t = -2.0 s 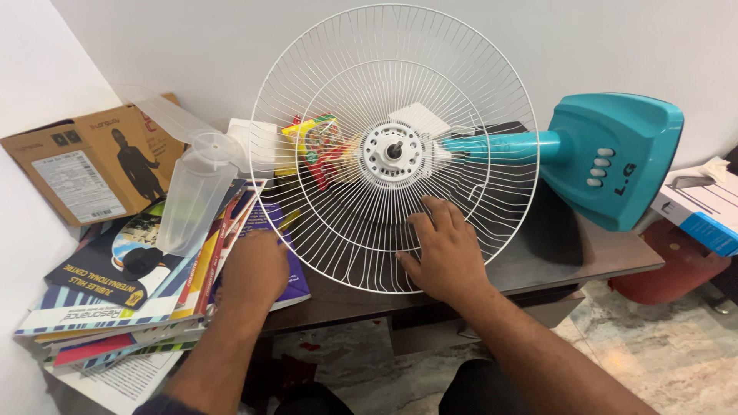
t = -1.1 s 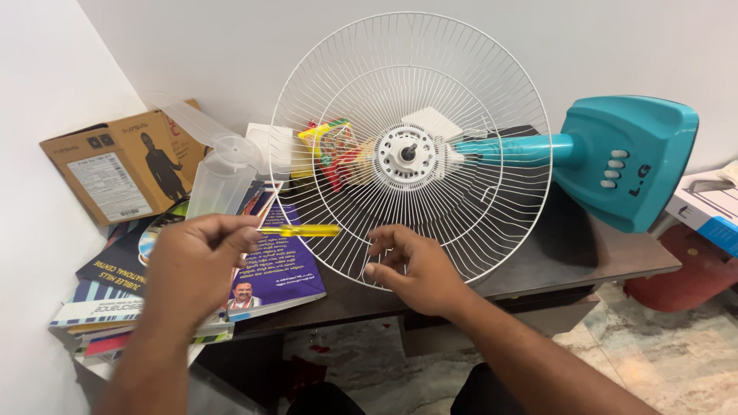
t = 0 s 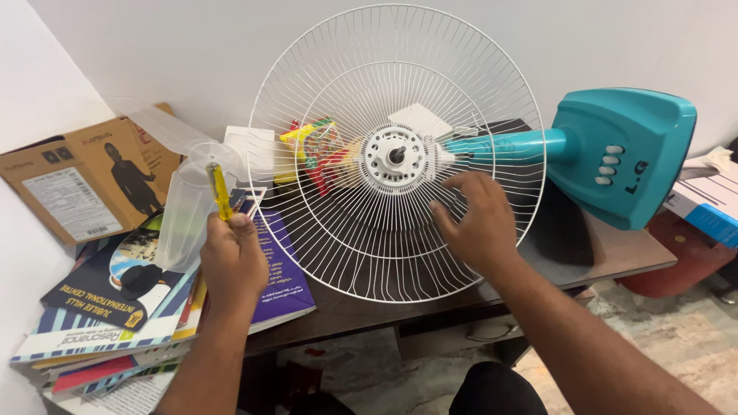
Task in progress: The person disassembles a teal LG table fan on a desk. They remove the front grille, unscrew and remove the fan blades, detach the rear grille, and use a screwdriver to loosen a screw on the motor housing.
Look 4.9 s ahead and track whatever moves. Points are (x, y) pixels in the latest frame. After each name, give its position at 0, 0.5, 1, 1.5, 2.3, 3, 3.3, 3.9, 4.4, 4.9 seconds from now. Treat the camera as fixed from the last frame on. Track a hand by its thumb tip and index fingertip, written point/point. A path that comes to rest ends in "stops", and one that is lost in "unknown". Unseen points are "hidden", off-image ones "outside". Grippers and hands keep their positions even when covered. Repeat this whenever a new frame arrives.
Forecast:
yellow-handled screwdriver: (223, 201) (251, 207) stops
left hand: (249, 211)/(240, 226) (298, 230)/(279, 218) stops
right hand: (431, 207)/(446, 183) (402, 183)/(422, 134) (401, 178)/(408, 139) (413, 163)/(397, 142) (394, 178)/(415, 151) (406, 178)/(390, 146) (377, 177)/(401, 142) (383, 177)/(393, 143) (383, 180)/(404, 148) (393, 165)/(402, 136)

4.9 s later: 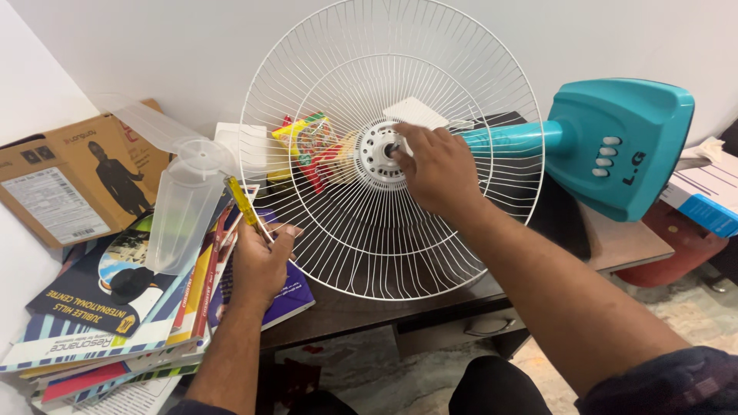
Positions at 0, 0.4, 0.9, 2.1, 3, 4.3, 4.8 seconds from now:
right hand: (391, 158)/(399, 127) (385, 171)/(399, 138) (393, 164)/(408, 127) (370, 160)/(413, 154) (385, 169)/(414, 141) (392, 170)/(393, 138) (380, 169)/(417, 149)

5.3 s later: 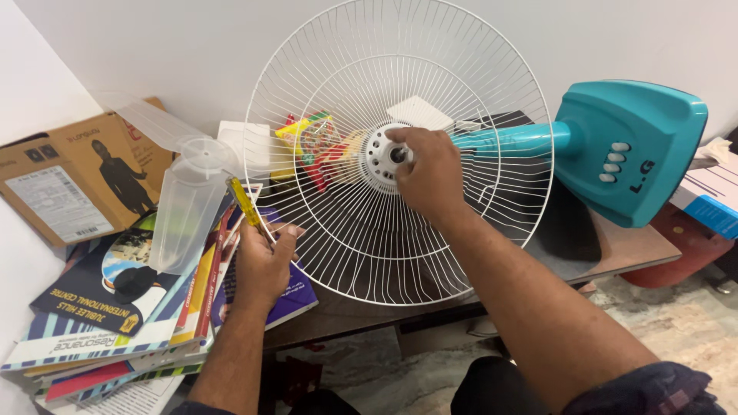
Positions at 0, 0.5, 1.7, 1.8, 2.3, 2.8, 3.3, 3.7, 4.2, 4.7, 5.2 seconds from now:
right hand: (407, 166)/(392, 136) (382, 166)/(414, 142) (378, 170)/(399, 137) (383, 170)/(391, 143) (384, 176)/(404, 138) (414, 158)/(388, 135) (386, 174)/(402, 139) (405, 166)/(408, 124) (395, 176)/(390, 143) (382, 177)/(407, 142) (399, 182)/(396, 134)

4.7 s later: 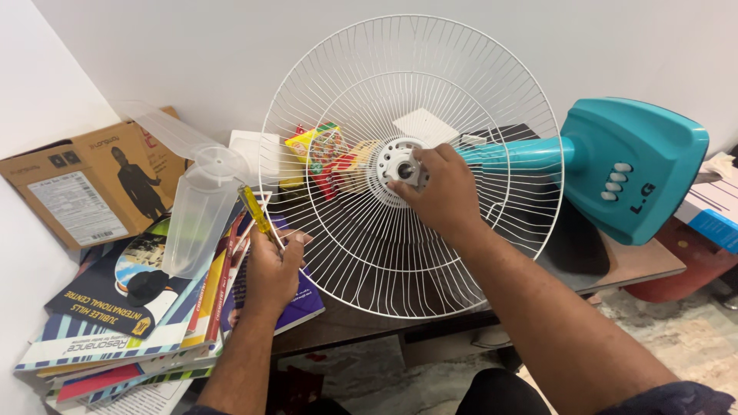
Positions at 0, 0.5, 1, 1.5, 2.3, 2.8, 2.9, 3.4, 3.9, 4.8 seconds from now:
white plastic lock nut: (407, 171) (405, 171) (405, 170) (404, 171) (405, 172) (402, 178) (400, 177) (401, 176) (404, 187) (421, 198)
left hand: (300, 236)/(283, 226) (299, 235)/(282, 225) (297, 234)/(282, 227) (298, 235)/(283, 228) (298, 235)/(283, 229) (290, 238)/(279, 229) (288, 239)/(277, 231) (288, 241)/(279, 230) (284, 239)/(277, 234) (282, 237)/(275, 231)
right hand: (390, 189)/(415, 155) (406, 194)/(404, 148) (418, 182)/(399, 155) (385, 187)/(415, 164) (381, 179)/(420, 163) (400, 197)/(386, 164) (401, 198)/(388, 163) (390, 192)/(401, 151) (394, 199)/(391, 174) (404, 209)/(402, 194)

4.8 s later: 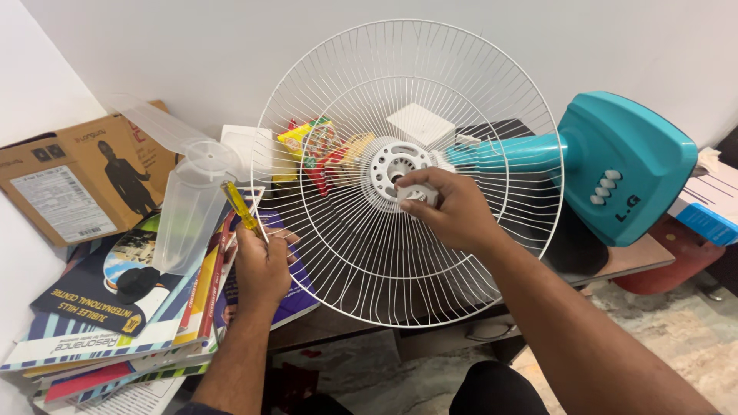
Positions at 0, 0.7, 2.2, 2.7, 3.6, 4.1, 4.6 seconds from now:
yellow-handled screwdriver: (242, 210) (236, 208) (234, 203) (231, 223) (204, 231) (224, 242) (230, 241)
white wire rear fan grille: (400, 174) (395, 172) (397, 171) (404, 188) (384, 189) (397, 199) (409, 203)
white plastic lock nut: (416, 195) hidden hidden hidden hidden (562, 188) (480, 263)
teal LG table fan body: (558, 150) (558, 150) (551, 146) (552, 149) (539, 150) (551, 163) (551, 163)
left hand: (276, 233)/(269, 228) (271, 233)/(264, 227) (273, 230)/(263, 223) (272, 247)/(265, 239) (248, 259)/(243, 248) (267, 268)/(262, 253) (272, 271)/(271, 260)
right hand: (399, 205)/(397, 190) (653, 234)/(647, 220) (589, 186)/(612, 193) (584, 193)/(618, 206) (608, 200)/(632, 202) (564, 176)/(582, 162) (475, 260)/(485, 238)

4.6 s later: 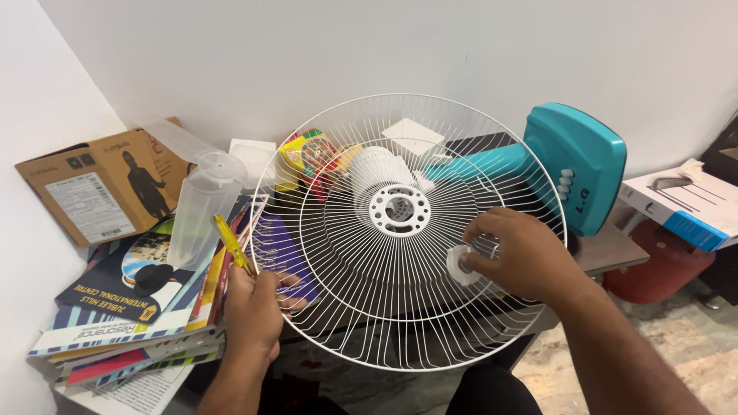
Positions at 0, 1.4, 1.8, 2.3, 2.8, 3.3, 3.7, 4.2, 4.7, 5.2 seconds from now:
yellow-handled screwdriver: (233, 246) (250, 229) (182, 238) outside outside outside (7, 309) (16, 329) (19, 353) (41, 368)
white wire rear fan grille: (400, 210) (461, 133) (372, 126) (181, 146) (136, 145) (140, 169) (160, 182) (174, 192) stops
white plastic lock nut: (465, 264) (518, 184) (429, 169) (280, 176) (262, 178) (248, 180) (256, 177) (263, 180) stops
left hand: (272, 274)/(271, 264) (274, 237)/(286, 247) (214, 244)/(234, 242) outside/(44, 234) outside (78, 232)/(22, 243) (124, 289)/(78, 295) (128, 305)/(86, 315) (134, 312)/(83, 332) (146, 327)/(62, 349)
right hand: (459, 261)/(469, 240) (595, 195)/(559, 182) (481, 171)/(455, 165) (331, 163)/(301, 164) (323, 117)/(279, 160) (298, 200)/(281, 236) (299, 230)/(293, 253) (316, 261)/(309, 262) (326, 271)/(328, 263) (354, 276)/(349, 271)

